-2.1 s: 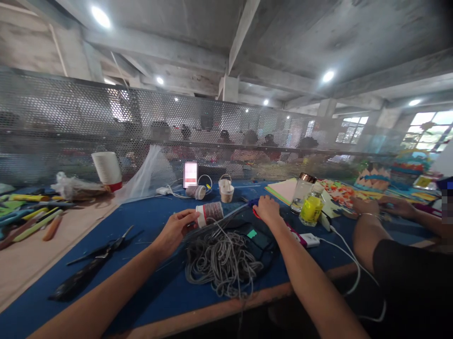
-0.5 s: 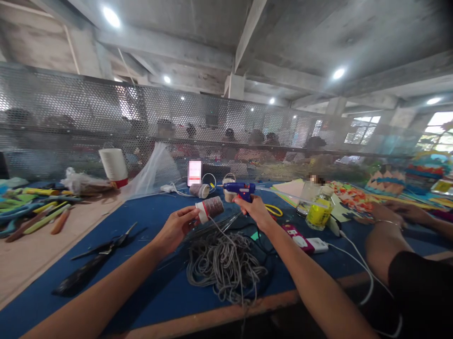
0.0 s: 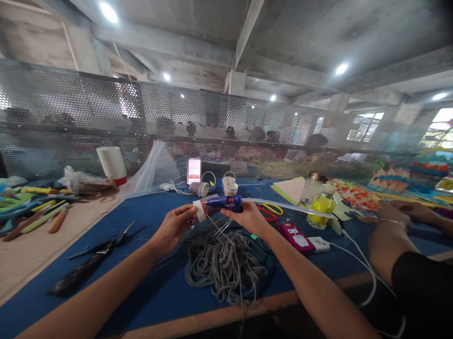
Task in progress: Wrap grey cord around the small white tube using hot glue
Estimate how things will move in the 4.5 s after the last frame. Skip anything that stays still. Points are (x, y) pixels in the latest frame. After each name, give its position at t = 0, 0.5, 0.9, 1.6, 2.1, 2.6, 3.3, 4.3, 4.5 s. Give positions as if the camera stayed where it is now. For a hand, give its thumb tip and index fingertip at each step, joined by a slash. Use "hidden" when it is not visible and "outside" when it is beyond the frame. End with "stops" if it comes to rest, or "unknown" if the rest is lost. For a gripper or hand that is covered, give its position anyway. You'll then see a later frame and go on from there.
blue hot glue gun: (229, 203) (229, 206) (228, 206) (228, 207) (227, 208) (229, 202) (235, 192) (266, 194) (260, 202)
right hand: (223, 211)/(226, 209) (223, 214)/(225, 210) (223, 215)/(225, 211) (224, 215)/(225, 212) (225, 216)/(226, 213) (225, 214)/(229, 215) (232, 200)/(233, 205) (267, 206)/(270, 196) (263, 210)/(266, 201)

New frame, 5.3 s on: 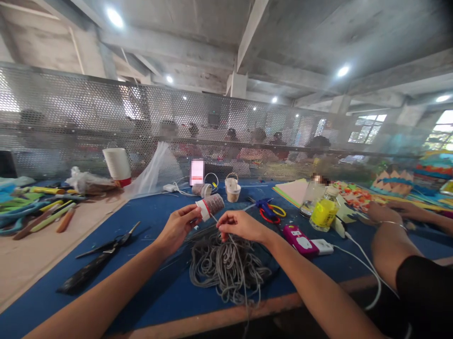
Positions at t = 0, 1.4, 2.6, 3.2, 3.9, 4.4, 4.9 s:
small white tube wrapped in grey cord: (210, 206) (218, 223) (219, 226) stops
left hand: (202, 210)/(204, 208) (214, 222)/(215, 225) (214, 225)/(216, 228) stops
right hand: (219, 229)/(218, 227) (222, 214)/(222, 214) stops

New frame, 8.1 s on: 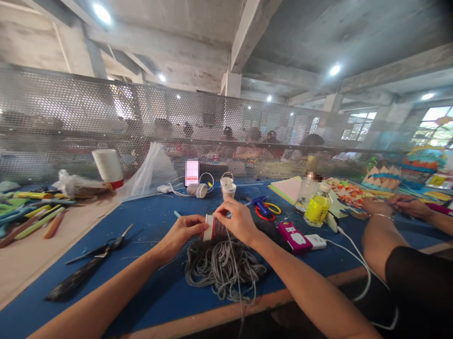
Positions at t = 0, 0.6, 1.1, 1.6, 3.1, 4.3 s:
small white tube wrapped in grey cord: (213, 228) (213, 228) (214, 229) (215, 225) (203, 217) (200, 212)
blue hot glue gun: (258, 205) (258, 205) (258, 205) (258, 205) (257, 203) (225, 200)
left hand: (209, 226)/(211, 229) (209, 225)/(210, 229) (208, 226)/(209, 230) (206, 223)/(207, 226) (194, 219)/(195, 220) (190, 214)/(190, 213)
right hand: (216, 214)/(218, 216) (215, 214)/(218, 216) (215, 214)/(217, 216) (222, 204)/(217, 207) (259, 206)/(265, 201) (220, 210)/(220, 209)

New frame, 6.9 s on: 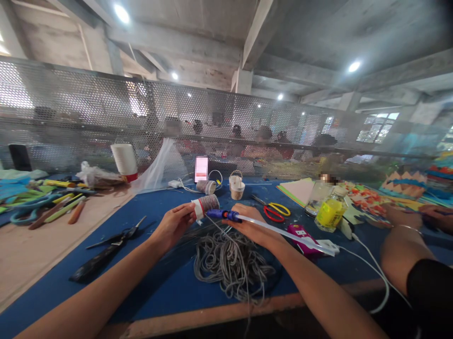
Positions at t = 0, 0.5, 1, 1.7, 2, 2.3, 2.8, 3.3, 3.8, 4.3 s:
small white tube wrapped in grey cord: (205, 206) (206, 206) (206, 207) (206, 207) (207, 206) (207, 207) (209, 207) (208, 205) (213, 213) (216, 221)
blue hot glue gun: (226, 216) (228, 213) (233, 199) (269, 184) (275, 186) (266, 195) (263, 202) stops
right hand: (224, 223)/(234, 222) (224, 220)/(233, 220) (231, 208)/(229, 214) (265, 187)/(266, 188) (273, 195)/(280, 188) (269, 203)/(272, 197) (267, 204)/(269, 199) (215, 232)/(214, 224) (218, 221)/(218, 220) (219, 214)/(218, 213)

